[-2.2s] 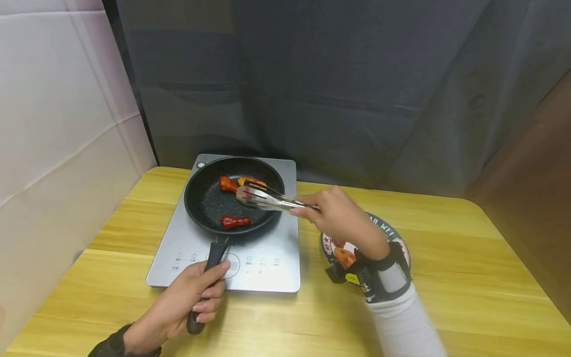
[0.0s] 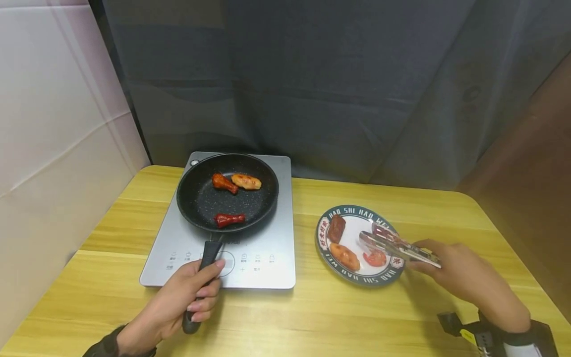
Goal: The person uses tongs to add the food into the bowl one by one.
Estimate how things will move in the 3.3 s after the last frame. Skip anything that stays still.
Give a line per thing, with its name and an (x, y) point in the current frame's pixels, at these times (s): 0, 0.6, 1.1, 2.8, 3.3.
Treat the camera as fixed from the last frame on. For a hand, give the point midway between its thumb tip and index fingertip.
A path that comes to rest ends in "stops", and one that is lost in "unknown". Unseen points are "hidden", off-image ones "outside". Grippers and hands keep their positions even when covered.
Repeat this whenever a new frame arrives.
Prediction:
metal tongs: (399, 248) (401, 251) (398, 249) (333, 195) (280, 189)
orange shrimp: (375, 259) (375, 259) (374, 255) (305, 203) (257, 202)
right hand: (416, 257) (421, 265) (421, 264) (356, 204) (304, 199)

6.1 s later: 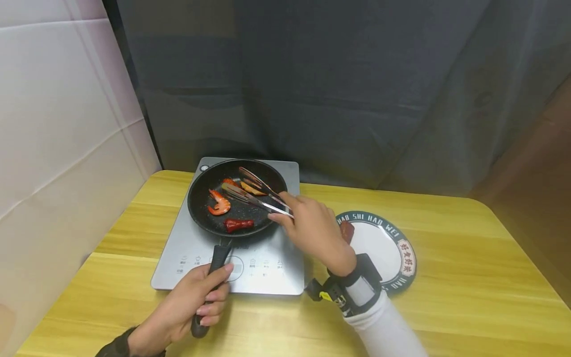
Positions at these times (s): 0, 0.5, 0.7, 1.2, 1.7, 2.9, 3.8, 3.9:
metal tongs: (262, 196) (305, 206) (328, 214) (366, 251) (386, 266) (383, 264) (329, 216) (320, 212)
golden chicken wing: (355, 263) (355, 263) (355, 263) (355, 263) (355, 263) (354, 252) (298, 207) (286, 204)
right hand: (280, 205) (324, 216) (346, 226) (384, 263) (403, 281) (411, 283) (355, 239) (345, 234)

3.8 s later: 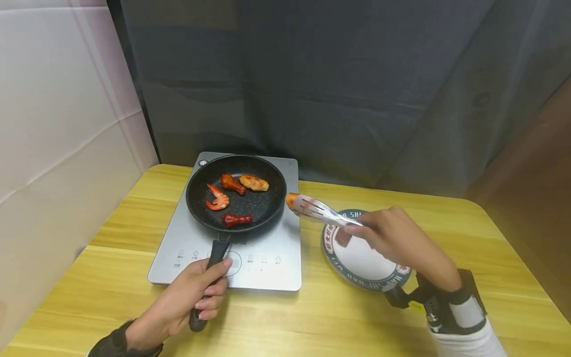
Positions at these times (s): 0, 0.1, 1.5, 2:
metal tongs: (328, 213) (319, 209) (266, 202) (267, 199)
golden chicken wing: (298, 203) (287, 200) (240, 209) (240, 211)
right hand: (354, 236) (344, 231) (291, 207) (294, 206)

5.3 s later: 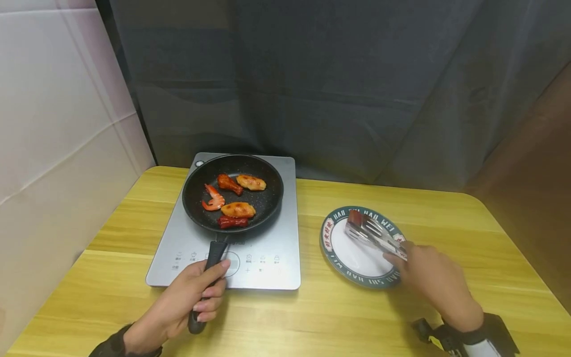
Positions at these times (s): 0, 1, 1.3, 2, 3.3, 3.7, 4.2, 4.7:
metal tongs: (377, 236) (374, 237) (379, 240) (379, 238) (295, 188) (277, 190) stops
dark brown meat slab: (354, 221) (350, 227) (351, 228) (350, 228) (265, 184) (252, 194) (252, 198) (253, 198)
right hand: (400, 256) (396, 254) (402, 259) (401, 253) (323, 202) (305, 201) (297, 201) (298, 200)

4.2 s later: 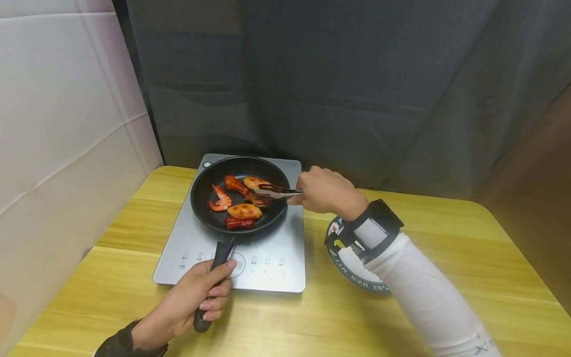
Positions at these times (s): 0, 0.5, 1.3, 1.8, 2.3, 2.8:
metal tongs: (282, 192) (281, 190) (318, 189) (380, 226) (407, 257) (408, 258)
right hand: (303, 204) (304, 203) (341, 206) (404, 238) (435, 269) (431, 274)

